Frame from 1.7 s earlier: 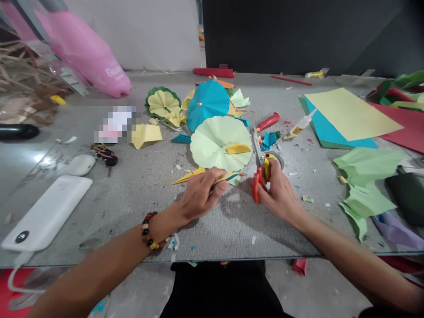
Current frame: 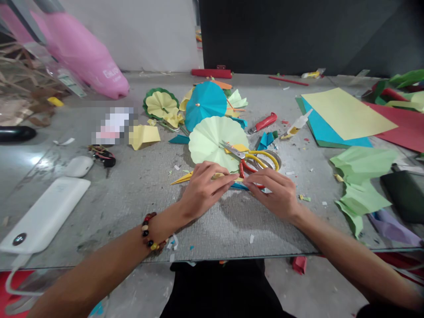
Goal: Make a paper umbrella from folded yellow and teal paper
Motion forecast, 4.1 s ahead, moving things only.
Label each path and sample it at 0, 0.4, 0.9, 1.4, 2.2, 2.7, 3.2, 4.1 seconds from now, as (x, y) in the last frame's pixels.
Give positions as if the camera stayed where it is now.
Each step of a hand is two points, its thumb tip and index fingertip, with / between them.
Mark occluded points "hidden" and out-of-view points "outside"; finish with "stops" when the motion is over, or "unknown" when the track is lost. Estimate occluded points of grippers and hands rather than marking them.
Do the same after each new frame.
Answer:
pale yellow pleated paper: (237, 179) (242, 184) (242, 185) (243, 187) (244, 188) (244, 188) (244, 188) (240, 191)
left hand: (230, 182)/(239, 175) (234, 186)/(238, 182) (234, 190)/(241, 185) (235, 192)/(240, 188) (231, 190)/(241, 189) (232, 190)/(240, 188) (232, 191)/(241, 189) (235, 193)/(241, 190)

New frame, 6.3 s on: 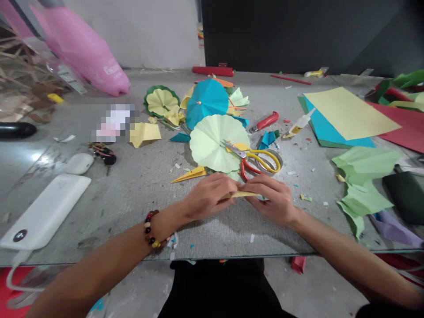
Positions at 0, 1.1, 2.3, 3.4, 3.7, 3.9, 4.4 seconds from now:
pale yellow pleated paper: (243, 193) (240, 190) (246, 195) (248, 194) (249, 193) (249, 197) (252, 193)
left hand: (237, 196)/(232, 199) (238, 197)/(237, 192) (238, 196)/(240, 195) (243, 203)/(243, 196) (241, 201)/(240, 197) (241, 204)/(237, 199) (243, 205)/(242, 199)

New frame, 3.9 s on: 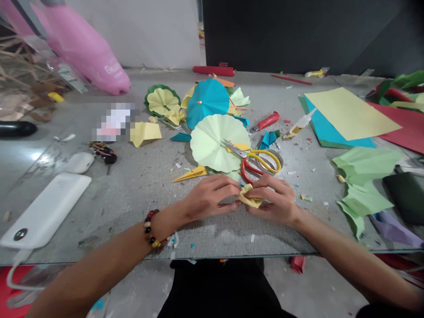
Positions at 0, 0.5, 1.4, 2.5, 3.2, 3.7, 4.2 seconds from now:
pale yellow pleated paper: (249, 197) (252, 193) (245, 178) (238, 189) (237, 191) (238, 190) (254, 173)
left hand: (242, 204)/(238, 199) (244, 205)/(243, 198) (230, 180)/(235, 176) (240, 196)/(240, 191) (236, 191)/(241, 191) (236, 193)/(238, 194) (222, 174)/(225, 178)
right hand: (244, 197)/(246, 196) (250, 192)/(248, 191) (243, 185)/(247, 176) (241, 193)/(241, 178) (242, 192)/(241, 177) (240, 192)/(240, 181) (268, 167)/(266, 162)

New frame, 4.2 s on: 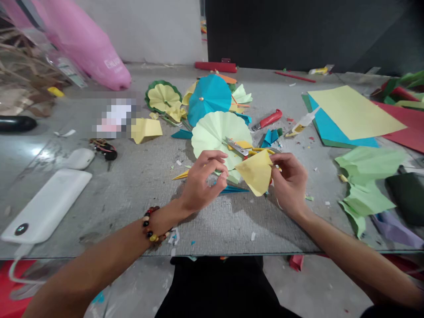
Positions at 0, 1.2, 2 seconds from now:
pale yellow pleated paper: (256, 171) (242, 173) (230, 164)
left hand: (223, 172)/(226, 176) (220, 166)/(232, 156) (216, 154)/(211, 146)
right hand: (270, 166)/(268, 161) (256, 171)/(261, 174) (247, 178)/(247, 165)

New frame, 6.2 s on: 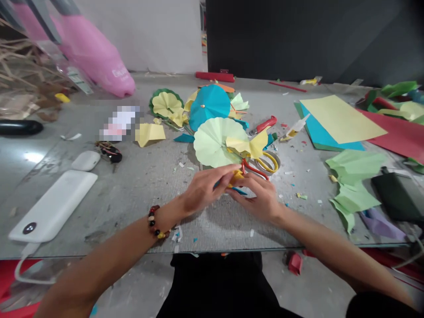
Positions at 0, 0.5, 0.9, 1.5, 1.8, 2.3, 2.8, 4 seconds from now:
pale yellow pleated paper: (248, 145) (248, 145) (249, 146) (284, 135) stops
golden yellow folded paper: (237, 178) (235, 176) (223, 165) (227, 169) (237, 174) (241, 175) (234, 173) (243, 172)
left hand: (231, 179)/(240, 168) (233, 178)/(236, 159) (222, 168)/(226, 156) (225, 171)/(230, 155) (233, 180)/(242, 163) (232, 180)/(237, 166) (227, 176)/(230, 177) (235, 185)/(242, 177)
right hand: (231, 190)/(233, 187) (237, 184)/(241, 183) (251, 157)/(253, 149) (247, 168)/(246, 155) (238, 182)/(239, 180) (243, 179)/(246, 178) (240, 185)/(242, 183) (240, 185)/(242, 184)

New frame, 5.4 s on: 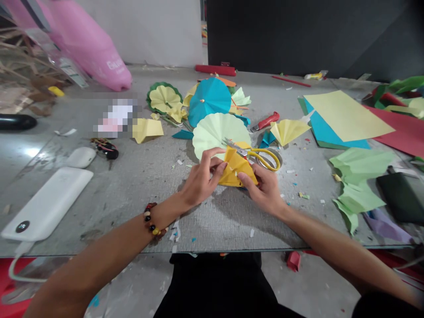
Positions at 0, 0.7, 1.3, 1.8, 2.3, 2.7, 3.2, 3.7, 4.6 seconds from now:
left hand: (225, 166)/(225, 155) (231, 177)/(233, 176) (235, 181)/(239, 169) (237, 187)/(241, 164) (236, 189)/(243, 166) stops
right hand: (239, 175)/(251, 185) (241, 181)/(249, 190) (236, 186)/(233, 170) (234, 189)/(229, 171) (235, 189)/(231, 170) stops

